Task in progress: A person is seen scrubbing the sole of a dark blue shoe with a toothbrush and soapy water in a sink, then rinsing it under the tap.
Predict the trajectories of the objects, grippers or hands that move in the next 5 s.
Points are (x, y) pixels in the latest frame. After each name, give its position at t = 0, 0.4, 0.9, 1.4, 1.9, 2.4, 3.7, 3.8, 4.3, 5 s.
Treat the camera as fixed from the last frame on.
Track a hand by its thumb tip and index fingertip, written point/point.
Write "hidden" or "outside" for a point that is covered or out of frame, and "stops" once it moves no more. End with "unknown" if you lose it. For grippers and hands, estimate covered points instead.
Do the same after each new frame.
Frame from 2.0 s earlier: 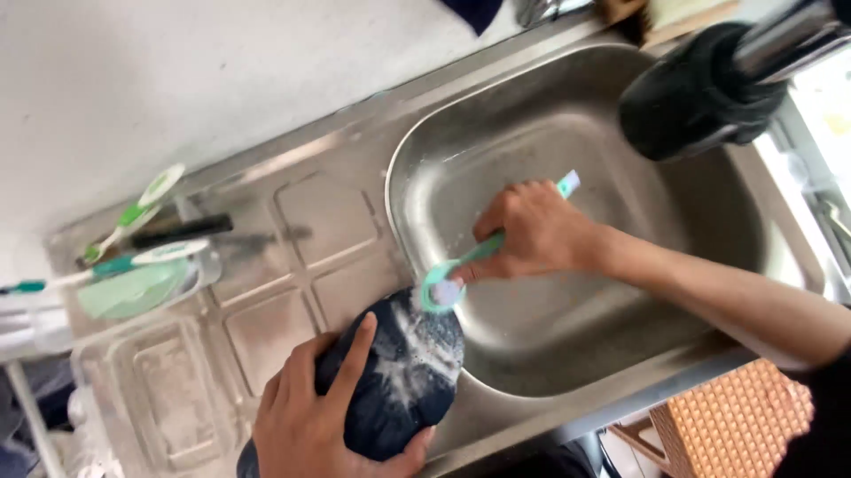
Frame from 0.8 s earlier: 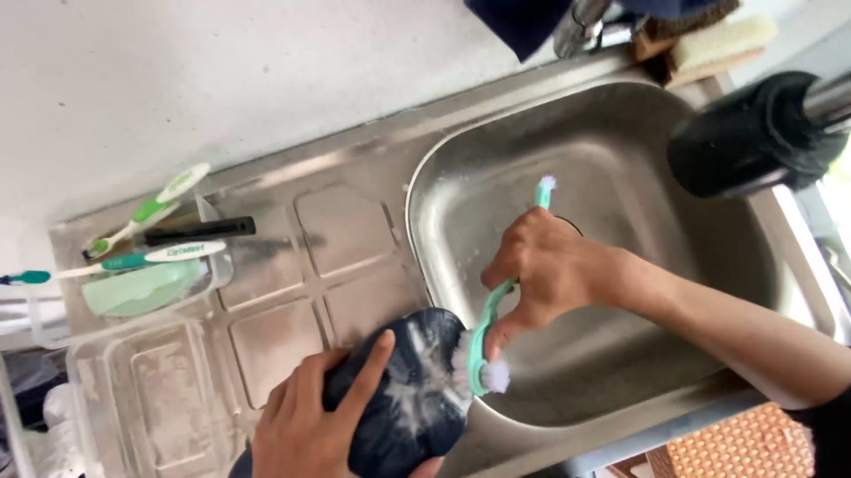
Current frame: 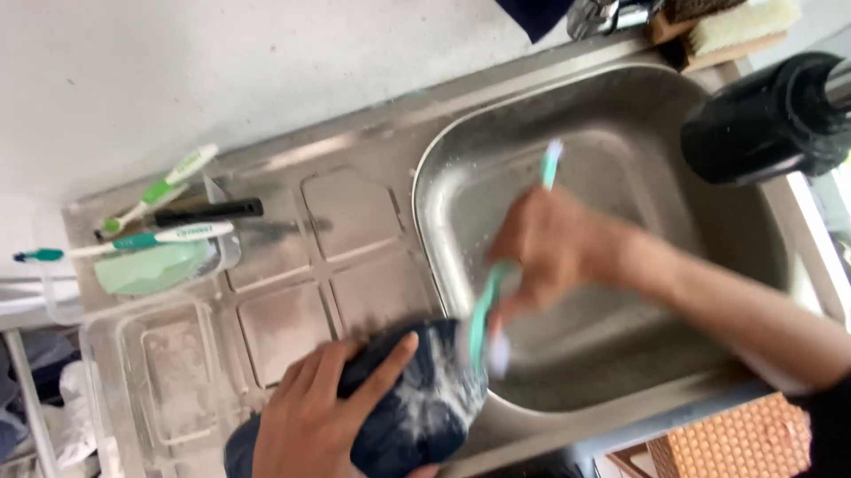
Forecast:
mint green long-handled scrub brush: (511, 258) (510, 237) (517, 236) (522, 249) (518, 296) (500, 316) (482, 327) (492, 282) (483, 318) (504, 273)
left hand: (439, 457)/(413, 338) (430, 466)/(412, 339) (442, 469)/(410, 341) (443, 463)/(379, 326) (451, 456)/(389, 332) (449, 455)/(384, 325) (455, 438)/(311, 343) (458, 432)/(308, 344) (460, 431)/(311, 338) (456, 431)/(340, 314)
right hand: (495, 345)/(516, 278) (492, 320)/(517, 270) (481, 314)/(530, 258) (488, 289)/(529, 263) (472, 340)/(515, 309) (462, 348)/(505, 310) (425, 369)/(507, 322) (422, 372)/(510, 327) (432, 360)/(498, 307) (448, 313)/(513, 268)

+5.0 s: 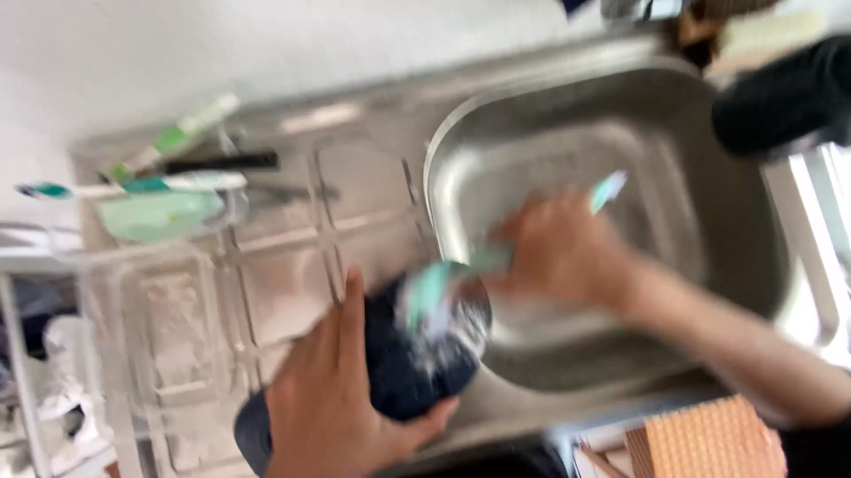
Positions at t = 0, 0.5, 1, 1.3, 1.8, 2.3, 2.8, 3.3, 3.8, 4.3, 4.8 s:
dark blue fabric cap: (383, 361) (382, 351) (391, 351) (392, 349) (394, 351) (388, 347) (394, 345) (393, 350) (390, 342) (359, 305) (360, 297)
mint green long-handled scrub brush: (509, 248) (546, 230) (521, 246) (518, 218) (527, 210) (517, 215) (528, 250) (579, 234) (560, 245) (534, 257) (525, 256)
left hand: (448, 399)/(345, 271) (449, 397)/(381, 277) (457, 398)/(391, 278) (455, 398)/(393, 278) (455, 402)/(392, 278) (453, 401)/(391, 277) (458, 393)/(396, 277) (460, 394)/(394, 276) (462, 388)/(388, 259) (449, 321)/(365, 209) (447, 301)/(370, 203)
right hand: (450, 283)/(518, 245) (490, 302)/(519, 261) (480, 323)/(499, 270) (491, 303)/(514, 244) (487, 294)/(516, 229) (498, 283)/(519, 228) (516, 307)/(531, 252) (496, 319)/(550, 257) (545, 263)/(518, 234) (504, 258)/(507, 271) (495, 257)/(477, 232)

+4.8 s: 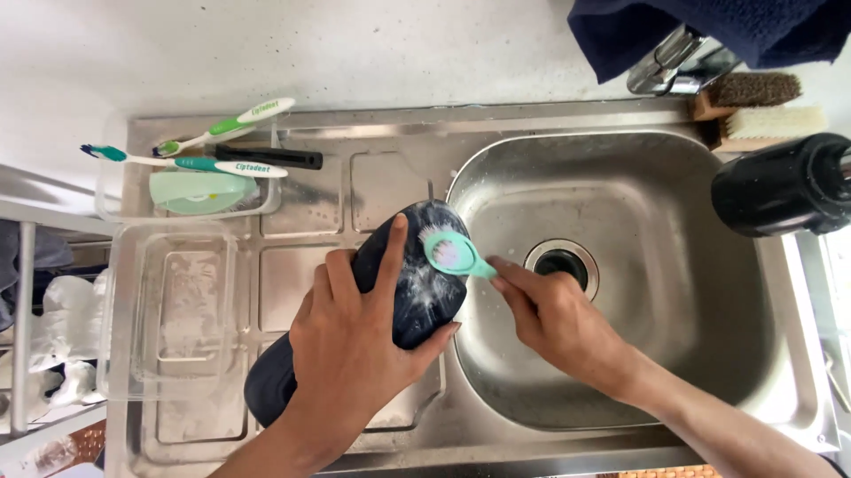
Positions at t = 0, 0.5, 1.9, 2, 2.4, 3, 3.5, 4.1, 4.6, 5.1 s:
dark blue fabric cap: (375, 303) (368, 303) (389, 342) (388, 336) (391, 339) (387, 337) (391, 315) (390, 323) stops
mint green long-handled scrub brush: (532, 292) (529, 285) (574, 239) (593, 222) (591, 219) (556, 258) (560, 267) (558, 262) (569, 246) (569, 249)
left hand: (453, 321)/(401, 218) (447, 313)/(382, 221) (456, 411)/(466, 284) (455, 409)/(471, 282) (455, 404)/(473, 279) (455, 399)/(464, 278) (458, 361)/(420, 236) (447, 366)/(422, 251) (450, 361)/(414, 248) (440, 371)/(407, 246)
right hand: (504, 288)/(490, 263) (494, 279)/(482, 270) (519, 302)/(563, 248) (512, 311)/(562, 258) (504, 317)/(549, 259) (505, 350)/(537, 291) (515, 320)/(560, 287) (502, 322)/(531, 283) (512, 301)/(546, 270) (507, 302)/(545, 278)

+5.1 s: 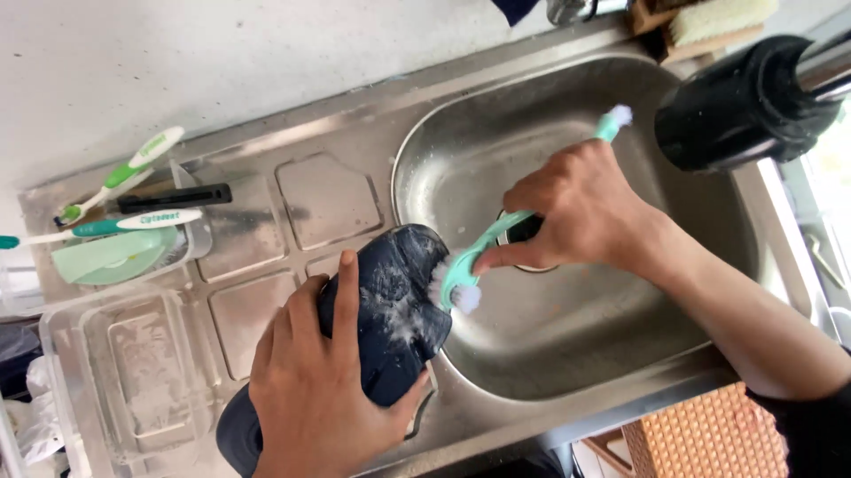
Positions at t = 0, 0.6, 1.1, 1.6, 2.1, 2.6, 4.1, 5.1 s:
dark blue fabric cap: (354, 339) (352, 338) (350, 338) (338, 346) stops
mint green long-handled scrub brush: (529, 210) (505, 258) (512, 251) (513, 290) (519, 242) (557, 240) (552, 234) (541, 233)
left hand: (425, 368)/(352, 254) (424, 361)/(333, 266) (430, 367)/(331, 263) (425, 350)/(326, 261) (432, 371)/(329, 258) (428, 372)/(340, 261) (433, 370)/(344, 261) (432, 361)/(346, 262)
right hand: (476, 282)/(512, 245) (450, 329)/(500, 282) (447, 317)/(503, 279) (456, 331)/(518, 296) (440, 315)/(472, 264) (445, 310)/(479, 260) (446, 301)/(478, 254) (460, 266)/(495, 232)

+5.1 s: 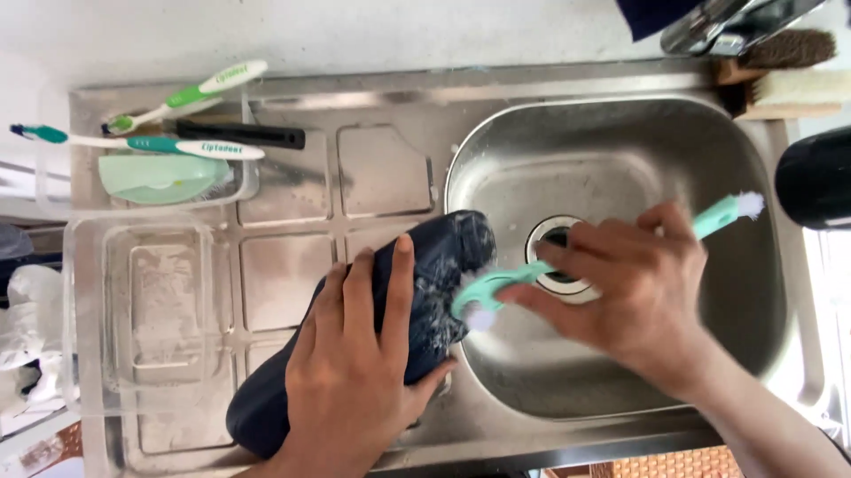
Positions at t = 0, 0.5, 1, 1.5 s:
mint green long-handled scrub brush: (601, 255) (585, 231) (591, 227) (557, 262)
left hand: (451, 359)/(402, 241) (445, 336)/(401, 242) (438, 345)/(395, 244) (413, 392)/(435, 273)
right hand: (512, 270)/(548, 245) (517, 262)/(550, 222) (528, 271)/(562, 240) (523, 306)/(562, 262)

